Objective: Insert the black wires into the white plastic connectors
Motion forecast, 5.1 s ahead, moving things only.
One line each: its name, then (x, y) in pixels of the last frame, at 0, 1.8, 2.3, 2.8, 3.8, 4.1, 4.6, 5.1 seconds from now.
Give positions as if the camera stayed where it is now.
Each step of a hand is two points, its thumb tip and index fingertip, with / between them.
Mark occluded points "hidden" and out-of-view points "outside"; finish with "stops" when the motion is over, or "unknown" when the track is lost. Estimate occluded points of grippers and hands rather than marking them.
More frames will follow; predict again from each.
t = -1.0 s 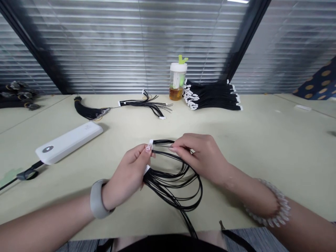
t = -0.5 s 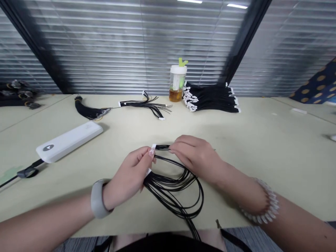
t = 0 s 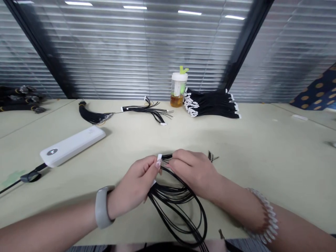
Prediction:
looped black wire harness with white connectors: (177, 196) (170, 173) (170, 172) (173, 171) (174, 182) (175, 185) (177, 186) (175, 190)
left hand: (164, 161)/(158, 176) (153, 148)/(153, 160) (154, 147)/(154, 160) (153, 148)/(154, 161) (159, 152)/(155, 168) (160, 155)/(156, 169) (161, 157)/(157, 171) (162, 160)/(157, 173)
right hand: (172, 166)/(175, 172) (168, 180)/(175, 192) (170, 176)/(171, 185) (198, 140)/(193, 141) (174, 154)/(178, 162) (172, 155)/(180, 166) (172, 156)/(180, 167) (172, 159)/(172, 166)

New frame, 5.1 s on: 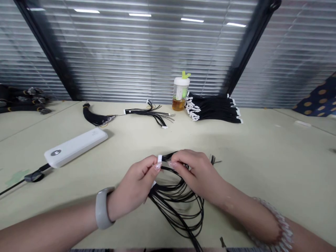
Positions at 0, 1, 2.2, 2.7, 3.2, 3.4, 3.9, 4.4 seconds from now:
looped black wire harness with white connectors: (176, 194) (178, 200) (179, 188) (171, 176) (170, 169) (170, 170) (170, 169) (175, 182)
left hand: (164, 163)/(158, 177) (165, 167)/(157, 181) (161, 157)/(155, 172) (154, 149)/(153, 162) (151, 146)/(152, 156) (151, 147)/(152, 157) (152, 147)/(152, 157) (157, 153)/(157, 167)
right hand: (173, 163)/(173, 170) (176, 168)/(174, 174) (180, 155)/(180, 156) (179, 164)/(195, 173) (169, 177)/(177, 189) (169, 176)/(173, 185) (201, 140)/(197, 140) (183, 147)/(176, 143)

